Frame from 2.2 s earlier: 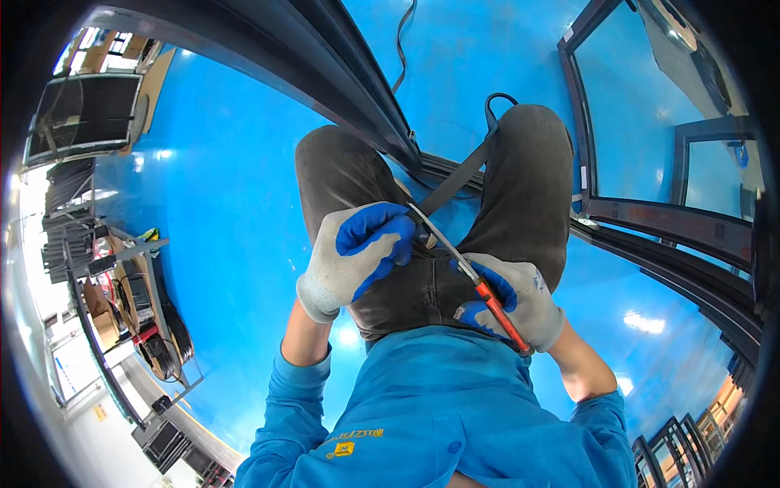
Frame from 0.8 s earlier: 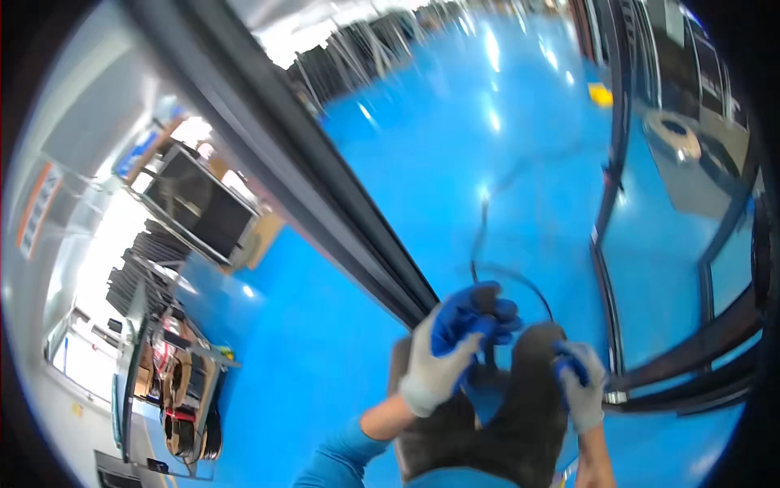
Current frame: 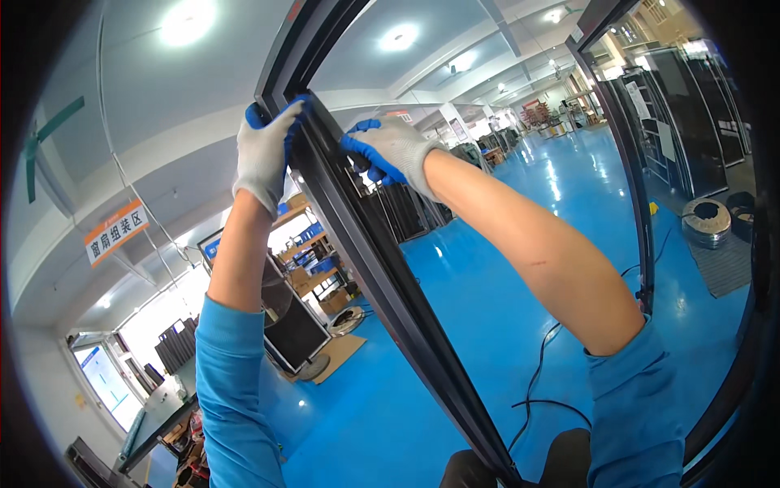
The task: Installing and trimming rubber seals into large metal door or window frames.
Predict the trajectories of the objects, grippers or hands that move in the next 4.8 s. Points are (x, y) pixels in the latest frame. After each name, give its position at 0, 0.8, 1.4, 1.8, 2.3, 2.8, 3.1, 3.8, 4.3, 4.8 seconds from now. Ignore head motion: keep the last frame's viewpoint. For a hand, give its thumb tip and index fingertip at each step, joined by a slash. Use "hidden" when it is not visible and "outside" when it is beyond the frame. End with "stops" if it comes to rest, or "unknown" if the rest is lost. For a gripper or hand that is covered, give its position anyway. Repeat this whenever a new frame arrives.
left hand: (297, 110)/(279, 110) (301, 102)/(277, 116) (298, 99)/(286, 118) (298, 98)/(288, 119) (296, 96)/(281, 116) (294, 97)/(278, 116) (298, 98)/(282, 117) (288, 85)/(271, 107) (266, 92)/(268, 99) (256, 89)/(263, 95)
right hand: (346, 145)/(344, 157) (341, 158)/(349, 166) (343, 148)/(345, 150) (339, 142)/(335, 141) (337, 144)/(345, 151) (332, 155)/(335, 165) (327, 128)/(324, 154) (320, 122)/(321, 152) (306, 104)/(308, 137) (327, 146)/(330, 174)

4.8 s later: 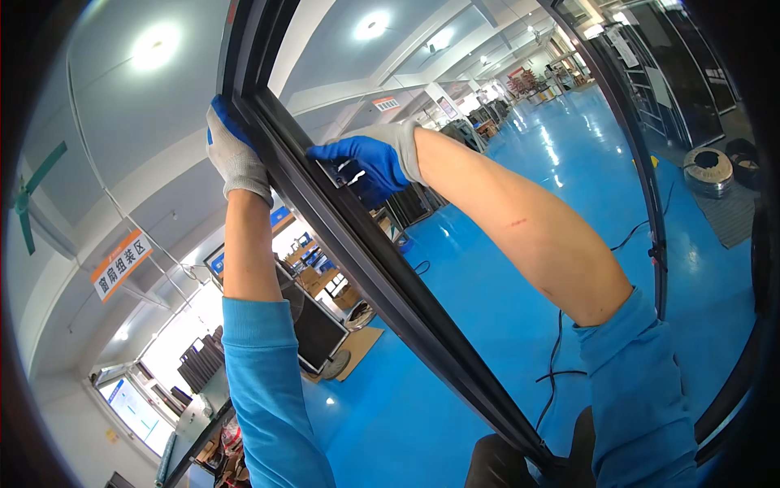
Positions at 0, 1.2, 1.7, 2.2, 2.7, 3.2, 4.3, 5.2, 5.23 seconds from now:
long black rubber seal strip: (574, 372) (574, 372) (619, 415) (533, 380) (574, 402) (451, 420) (563, 417) (515, 377) (516, 375)
right hand: (302, 145)/(312, 172) (602, 420)/(600, 428) (607, 448)/(613, 446) (532, 405)/(533, 408) (516, 462)/(513, 446) (550, 392)/(550, 386) (560, 423)/(546, 416) (457, 270)/(448, 244) (447, 267)/(438, 241)

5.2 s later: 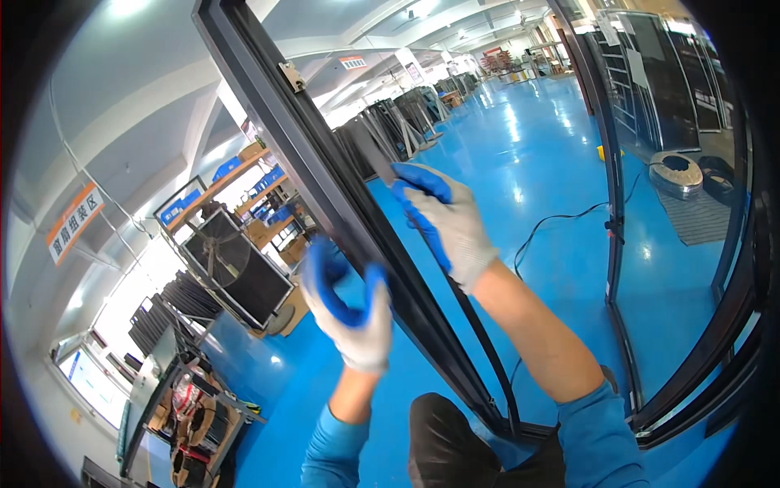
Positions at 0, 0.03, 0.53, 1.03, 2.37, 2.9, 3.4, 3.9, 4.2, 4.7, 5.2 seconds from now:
long black rubber seal strip: (469, 311) (470, 310) (429, 296) (425, 297) (425, 288) (417, 283) (407, 278) (427, 296) stops
left hand: (381, 279)/(332, 245) (371, 255)/(312, 223) (342, 151)/(265, 138) (327, 154)/(256, 154) (309, 151)/(275, 153) (328, 155)/(298, 155) (296, 192)/(293, 172) (290, 219)/(304, 211) (336, 229)/(347, 218) (325, 233)/(346, 227) (338, 232)/(340, 215)
right hand: (411, 189)/(403, 166) (401, 186)/(393, 163) (364, 193)/(362, 165) (373, 195)/(358, 170) (390, 229)/(392, 232) (375, 202)/(381, 209) (346, 166)/(345, 188) (380, 217)/(368, 215) (407, 267)/(398, 268) (402, 258)/(390, 273) (360, 178)/(356, 205)

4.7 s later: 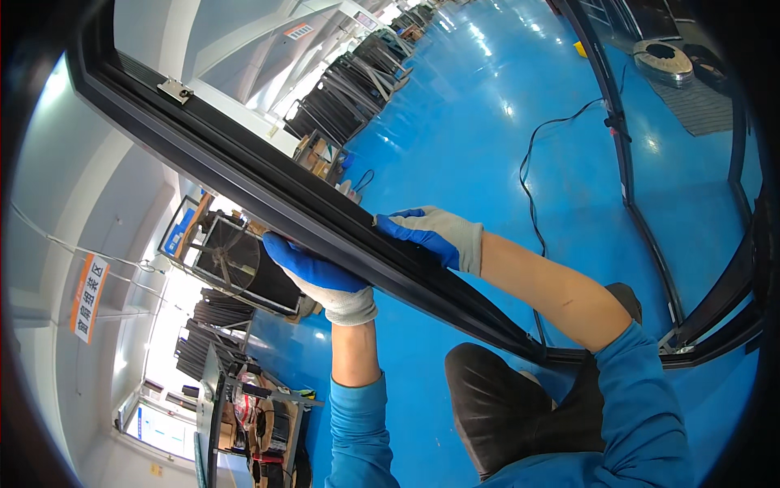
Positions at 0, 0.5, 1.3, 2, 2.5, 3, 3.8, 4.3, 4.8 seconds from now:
long black rubber seal strip: (420, 253) (417, 256) (424, 275) (453, 296) (462, 302) (457, 295) (458, 304) (424, 271) (424, 272)
left hand: (280, 227)/(303, 211) (296, 219)/(296, 199) (325, 250)/(318, 226) (379, 240)/(409, 228) (426, 260)/(432, 275) (415, 260)/(426, 276) (412, 261)/(453, 299) (422, 255)/(442, 283) (302, 190)/(315, 182)
right hand: (380, 220)/(375, 238) (299, 153)/(312, 180) (408, 256)/(416, 275) (459, 287)/(453, 286) (454, 293)/(463, 308) (452, 296)/(467, 301) (496, 324)/(497, 309) (505, 320)/(502, 307) (504, 322)/(499, 311)

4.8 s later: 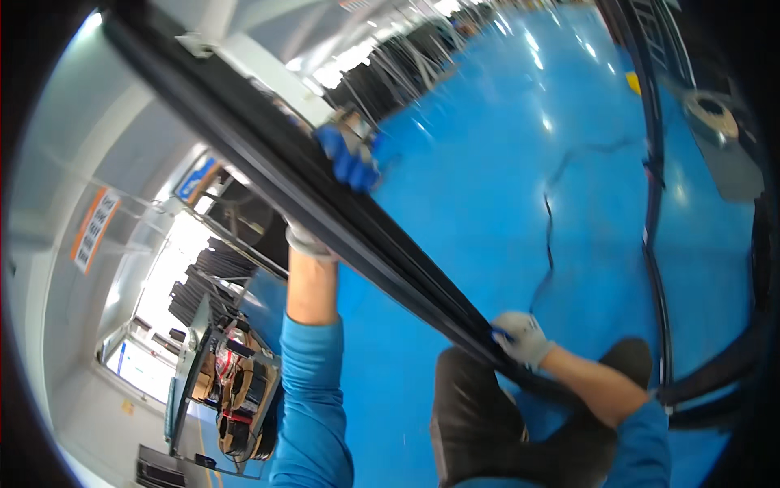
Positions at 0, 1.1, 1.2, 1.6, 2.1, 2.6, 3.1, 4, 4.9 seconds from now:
long black rubber seal strip: (427, 268) (444, 306) (446, 304) (447, 306) (424, 297) (441, 295) (463, 312) stops
left hand: (315, 165)/(330, 159) (455, 275)/(470, 322) (455, 272)/(470, 319) (443, 245)/(443, 296) (432, 243)/(452, 278) (426, 251)/(453, 237) (491, 306)/(503, 332) (485, 293)/(483, 331) (497, 348)/(498, 342)
right hand: (495, 336)/(492, 323) (497, 340)/(501, 339) (496, 337)/(500, 336) (493, 333)/(499, 325) (483, 337)/(481, 337) (454, 302)/(452, 307) (529, 221)/(516, 242) outside outside

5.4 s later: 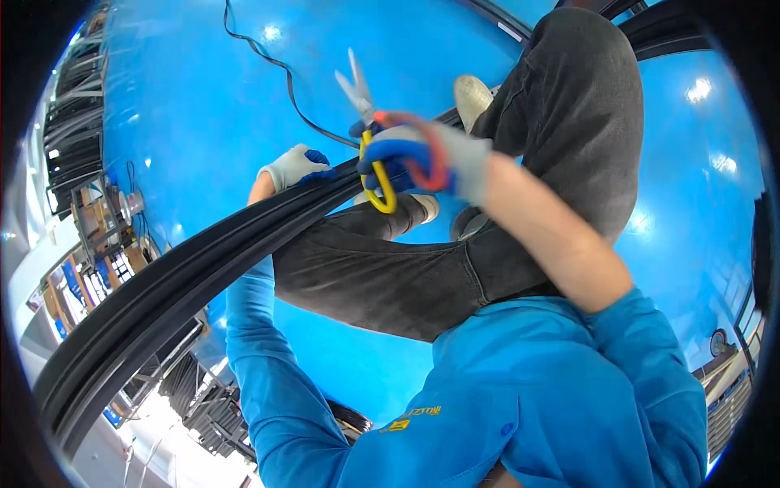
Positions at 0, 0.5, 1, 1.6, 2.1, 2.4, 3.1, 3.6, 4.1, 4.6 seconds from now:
red and yellow handled scissors: (375, 128) (360, 204) (360, 204) (357, 205) (359, 202) (360, 204) (365, 202) (366, 197) (369, 197) (373, 195)
long black rubber seal strip: (201, 242) (201, 242) (230, 233) (247, 221) (241, 227) (237, 230) (238, 230) (233, 234) (221, 240) (212, 245)
left hand: (321, 173)/(315, 168) (308, 188)/(312, 185) (332, 167)/(335, 174) (328, 166)/(335, 168) (322, 169)/(330, 168) (321, 170)/(331, 168) (324, 169)/(332, 166) (323, 167)/(333, 164) (327, 165)/(334, 163) (330, 163)/(337, 161)
right hand: (378, 145)/(371, 131) (345, 196)/(353, 223) (347, 208)/(362, 224) (347, 212)/(362, 228) (353, 209)/(370, 226) (358, 211)/(374, 223) (360, 211)/(379, 222) (358, 205)/(389, 219) (360, 206)/(381, 214) (365, 207)/(383, 209)

